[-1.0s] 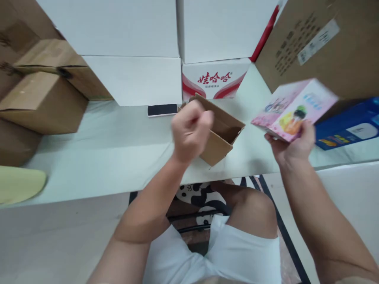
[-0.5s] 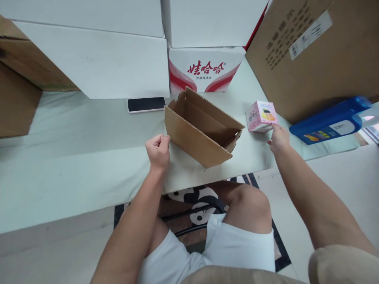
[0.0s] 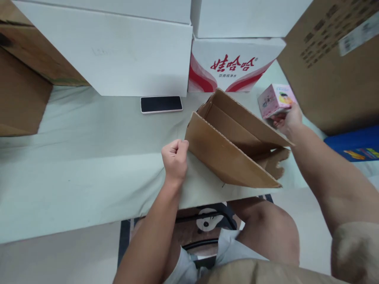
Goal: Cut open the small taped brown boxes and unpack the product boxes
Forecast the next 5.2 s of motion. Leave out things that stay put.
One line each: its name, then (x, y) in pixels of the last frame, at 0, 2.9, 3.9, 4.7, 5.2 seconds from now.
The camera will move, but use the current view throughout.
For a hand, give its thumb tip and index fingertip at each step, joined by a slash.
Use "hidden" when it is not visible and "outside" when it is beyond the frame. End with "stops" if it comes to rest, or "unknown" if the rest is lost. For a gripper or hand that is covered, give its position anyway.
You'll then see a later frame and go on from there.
small plain brown cardboard box: (21, 95) (21, 95) (32, 78) (218, 150) (212, 151)
left hand: (187, 141)/(177, 158) (174, 145)/(169, 164) unknown
right hand: (289, 100)/(275, 105) (253, 93)/(258, 92) outside (232, 172)/(224, 161) (241, 154)/(241, 148)

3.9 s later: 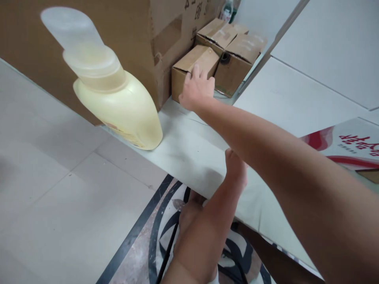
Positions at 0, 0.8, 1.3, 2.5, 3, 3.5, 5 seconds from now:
small plain brown cardboard box: (194, 71) (306, 199) (279, 192) (275, 189) (275, 191) (275, 190) (271, 190)
white utility knife: (355, 217) (355, 217) (355, 217) outside outside outside hidden
right hand: (175, 89)/(186, 78) (361, 235)/(358, 220) (340, 220)/(335, 214) outside outside outside unknown

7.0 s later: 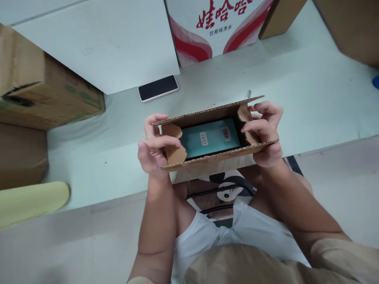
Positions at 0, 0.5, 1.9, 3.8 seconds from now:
small plain brown cardboard box: (210, 136) (208, 135) (218, 138) (226, 108)
teal and white product box: (210, 138) (210, 138) (214, 130) (157, 157)
left hand: (132, 144)/(178, 152) (114, 140)/(151, 155) (235, 111)/(225, 130) unknown
right hand: (276, 149)/(239, 133) (268, 155)/(243, 130) (211, 163)/(243, 121) (218, 154)/(244, 112)

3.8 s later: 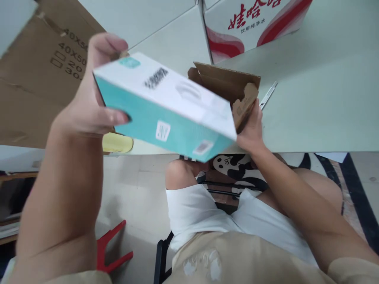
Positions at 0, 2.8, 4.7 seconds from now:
small plain brown cardboard box: (232, 93) (215, 100) outside
teal and white product box: (166, 106) (290, 6) hidden
left hand: (134, 87)/(129, 46) (176, 88)/(181, 93) (185, 91)/(182, 106)
right hand: (223, 134)/(254, 99) (290, 52)/(292, 60) outside

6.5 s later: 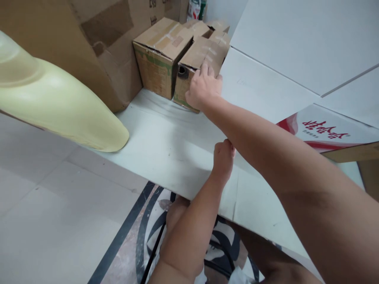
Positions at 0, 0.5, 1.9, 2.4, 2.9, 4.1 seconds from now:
taped brown box with green print: (200, 71) (214, 106) (279, 168) (308, 198) (306, 196) (304, 195)
left hand: (232, 141)/(222, 152) (201, 137)/(202, 154) (279, 163)/(273, 135) (309, 193)/(299, 159) (314, 192)/(295, 163) (325, 193)/(293, 162)
right hand: (179, 86)/(189, 75) (241, 149)/(244, 128) outside/(371, 209) unknown

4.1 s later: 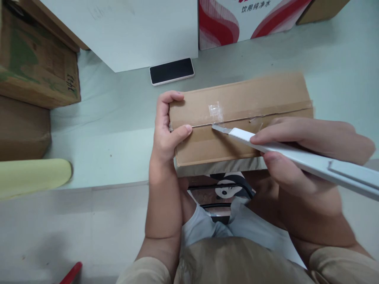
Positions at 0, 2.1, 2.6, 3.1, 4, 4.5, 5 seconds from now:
white utility knife: (299, 158) hidden hidden hidden hidden hidden (360, 104)
taped brown box with green print: (240, 121) (245, 120) (243, 120) (245, 128) (255, 142) (255, 139) (263, 137)
left hand: (194, 127)/(180, 99) (173, 123)/(167, 97) (166, 127)/(166, 105) (174, 119)/(163, 119) (176, 104)/(157, 144) (211, 170)/(214, 151) (157, 158)/(187, 158)

